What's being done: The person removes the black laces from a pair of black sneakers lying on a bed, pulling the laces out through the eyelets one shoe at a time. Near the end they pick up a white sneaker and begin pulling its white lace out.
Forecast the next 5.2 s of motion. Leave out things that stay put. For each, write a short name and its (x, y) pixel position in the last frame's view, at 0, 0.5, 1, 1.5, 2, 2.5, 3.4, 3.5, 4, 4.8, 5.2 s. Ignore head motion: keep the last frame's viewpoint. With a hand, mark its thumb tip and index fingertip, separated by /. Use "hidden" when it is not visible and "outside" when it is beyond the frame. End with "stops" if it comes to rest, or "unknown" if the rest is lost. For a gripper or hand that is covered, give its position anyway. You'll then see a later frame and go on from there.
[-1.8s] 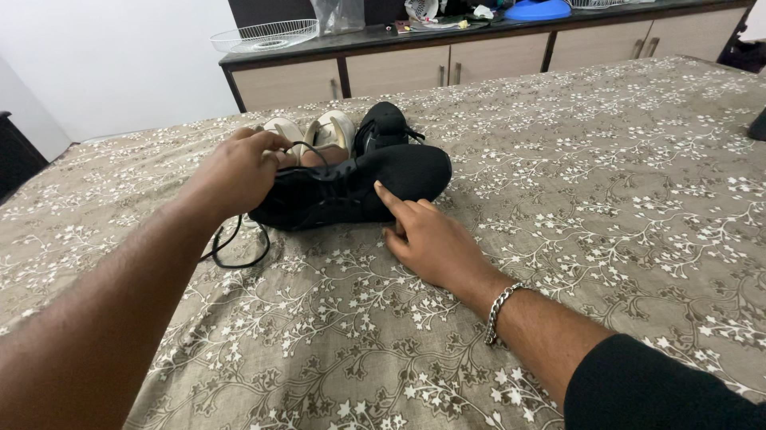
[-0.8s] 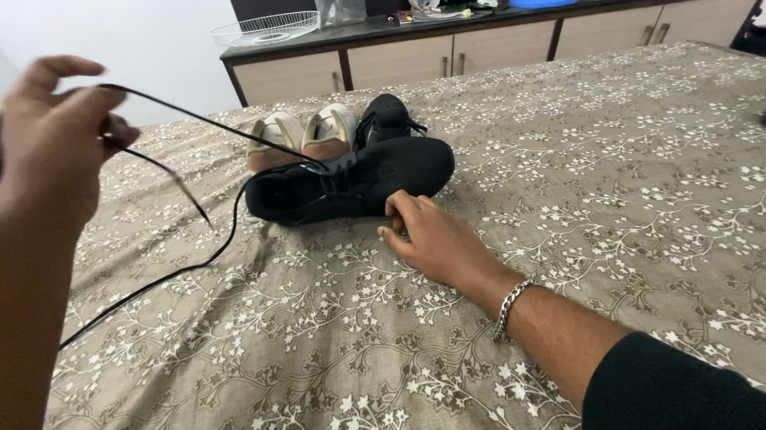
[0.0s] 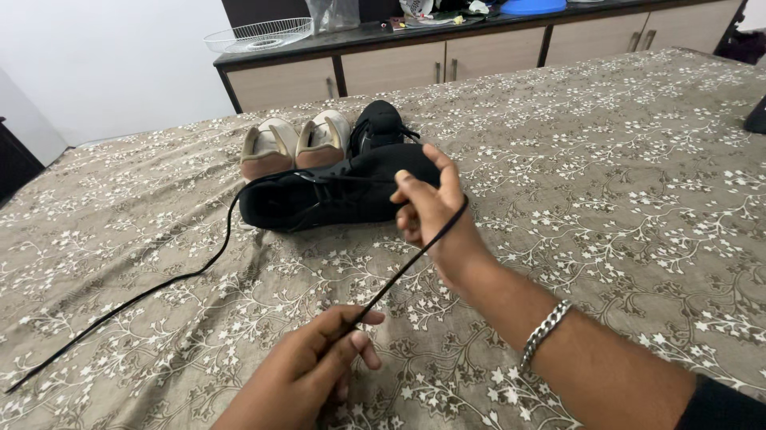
black shoelace: (425, 248) (414, 236) (424, 247) (416, 243) (417, 263) (345, 194) (345, 191) (347, 192) (338, 175) (335, 169) (334, 168)
left hand: (360, 339)/(378, 318) (346, 246)/(359, 234) (374, 259)/(392, 241) (309, 236)/(291, 198) (317, 232)/(306, 203) (328, 235)/(304, 205) (327, 229)/(310, 204) (325, 225)/(312, 206) (321, 215)/(312, 209) (321, 221)/(312, 207) (326, 229)/(312, 222)
right hand: (400, 179)/(420, 151) (340, 302)/(327, 290) (342, 275)/(338, 272) (348, 256)/(343, 262) (344, 262)/(338, 258) (294, 200)/(292, 195) (313, 188)/(307, 185) (316, 193)/(314, 192) (319, 206)/(313, 197) (326, 201)/(323, 199) (325, 203)/(324, 204)

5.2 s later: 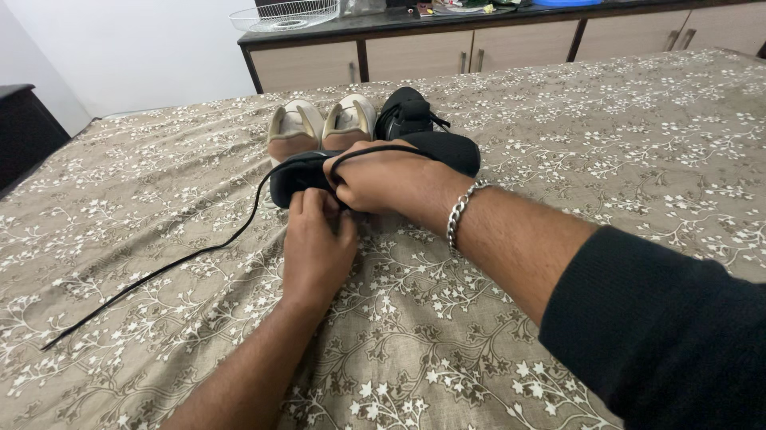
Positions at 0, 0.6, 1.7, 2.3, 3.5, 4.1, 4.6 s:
black shoelace: (357, 153) (372, 199) (367, 188) (347, 186) (346, 182) (341, 187) (347, 189)
left hand: (345, 214)/(331, 206) (350, 199)/(342, 209) (344, 211)/(342, 215) (335, 212)/(339, 214) (331, 208)/(336, 211) (331, 217)/(336, 230) (329, 217)/(334, 221)
right hand: (346, 188)/(344, 189) (362, 216)/(374, 222) (340, 250)/(348, 260) (352, 204)/(355, 217) (342, 230)/(351, 231) (333, 233)/(350, 250) (347, 224)/(353, 231)

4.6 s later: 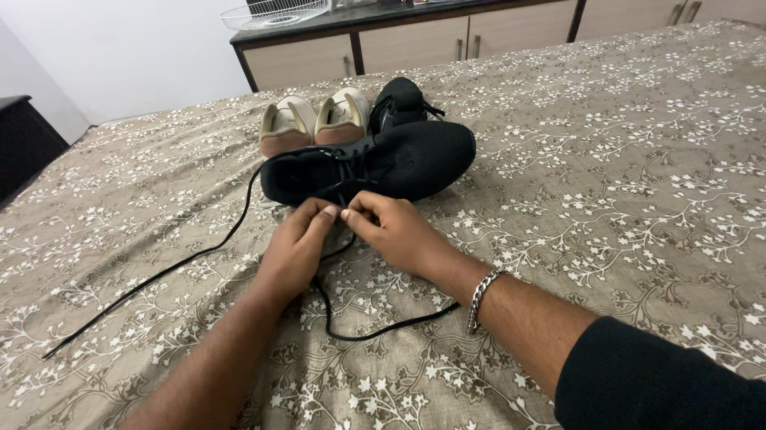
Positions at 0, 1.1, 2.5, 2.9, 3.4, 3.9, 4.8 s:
black sneaker: (367, 165) (367, 165) (369, 174) (368, 170) (356, 142) (355, 138) (376, 143)
black shoelace: (345, 185) (347, 192) (346, 180) (344, 176) (340, 157) (354, 127) (373, 131)
left hand: (328, 214)/(333, 218) (327, 138)/(326, 108) (303, 141)/(303, 146) (303, 134)/(300, 145) (266, 151)/(273, 150) (295, 144)/(306, 148) (143, 183)/(163, 170)
right hand: (346, 220)/(353, 227) (342, 219)/(350, 220) (343, 232)/(348, 227) (357, 228)/(359, 221) (347, 209)/(350, 207) (392, 156)/(386, 163) (617, 97)/(573, 113)

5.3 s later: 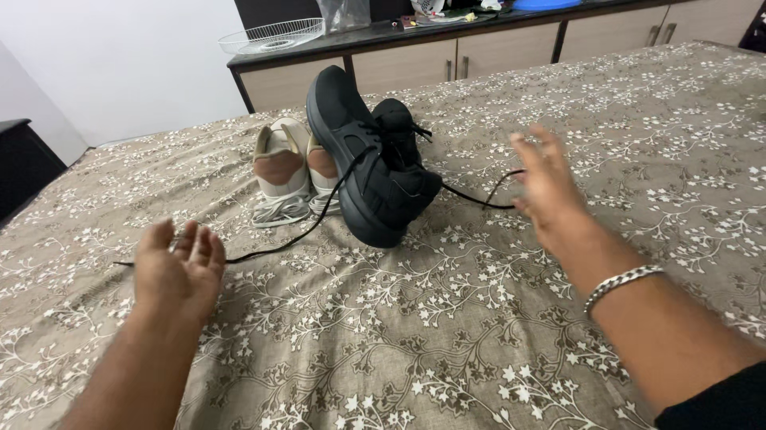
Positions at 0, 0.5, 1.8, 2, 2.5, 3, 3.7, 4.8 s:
black sneaker: (366, 161) (352, 159) (294, 171) (294, 171) (294, 171) (294, 171) (294, 171) (320, 155)
black shoelace: (359, 161) (359, 161) (282, 155) (282, 154) (284, 156) (286, 156) (285, 158) (350, 142)
left hand: (168, 220)/(191, 225) (335, 185)/(311, 168) (271, 198)/(270, 207) (264, 199)/(263, 199) (248, 194)/(268, 202) (249, 187)/(257, 209) (82, 262)/(70, 279) (312, 207)/(283, 167)
right hand: (516, 141)/(529, 132) (376, 235)/(392, 198) (397, 190)/(414, 215) (352, 212)/(366, 234) (359, 156)/(363, 185) (371, 154)/(372, 163) (383, 151)/(371, 168) (348, 188)/(357, 168)

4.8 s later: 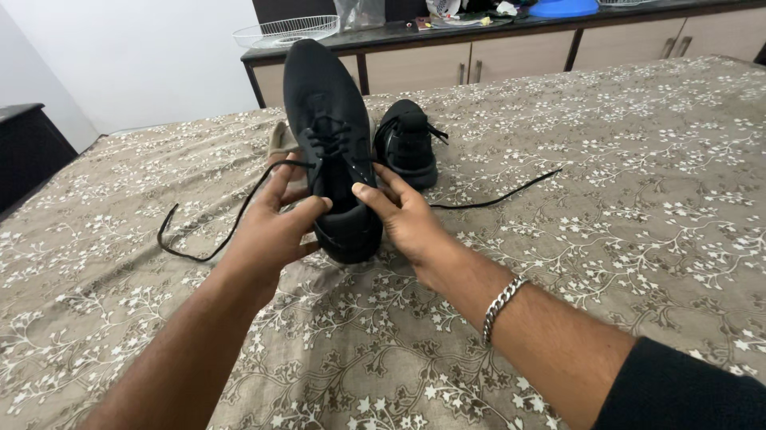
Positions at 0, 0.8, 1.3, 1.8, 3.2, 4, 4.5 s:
black sneaker: (332, 153) (369, 151) (362, 155) stops
black shoelace: (328, 143) (328, 143) (328, 143) (357, 145) (340, 116) (378, 140) (357, 121)
left hand: (323, 204)/(294, 163) (355, 202)/(311, 151) (324, 163)/(299, 162) (236, 180)/(284, 182) (374, 57)/(396, 48) (361, 152)/(368, 138) (317, 113)/(331, 90)
right hand: (359, 187)/(368, 167) (387, 190)/(419, 151) (408, 155)/(431, 157) (416, 154)/(409, 183) (306, 187)/(294, 159) (368, 97)/(356, 121) (364, 87)/(352, 100)

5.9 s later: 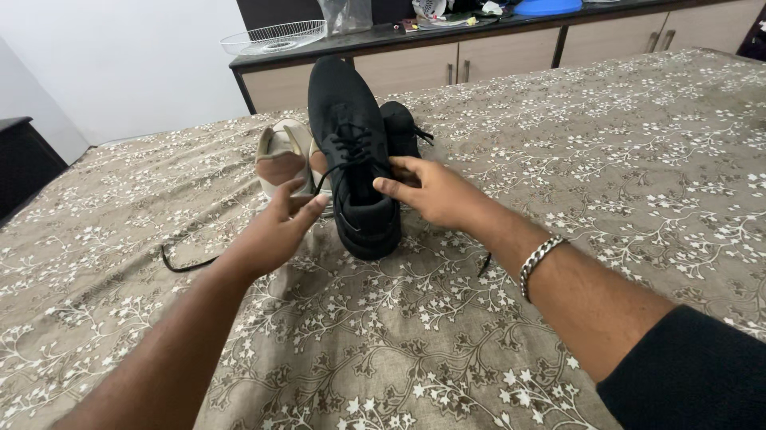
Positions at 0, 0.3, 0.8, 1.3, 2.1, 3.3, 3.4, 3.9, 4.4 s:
black shoelace: (352, 148) (353, 150) (348, 152) (345, 137) (344, 151) (334, 167) (333, 166) (338, 153) (337, 155)
left hand: (322, 198)/(301, 185) (307, 162)/(315, 193) (288, 118)/(311, 123) (328, 110)/(348, 104) (323, 179)/(308, 184) (303, 152)/(319, 138) (306, 152)/(317, 138) (319, 159)/(316, 144) (332, 169)/(330, 140)
right hand: (380, 176)/(396, 157) (394, 168)/(404, 174) (387, 110)/(372, 134) (359, 119)/(347, 143) (366, 128)/(346, 134) (345, 144)/(324, 142) (346, 145)/(323, 139) (354, 154)/(356, 148) (351, 160)/(343, 163)

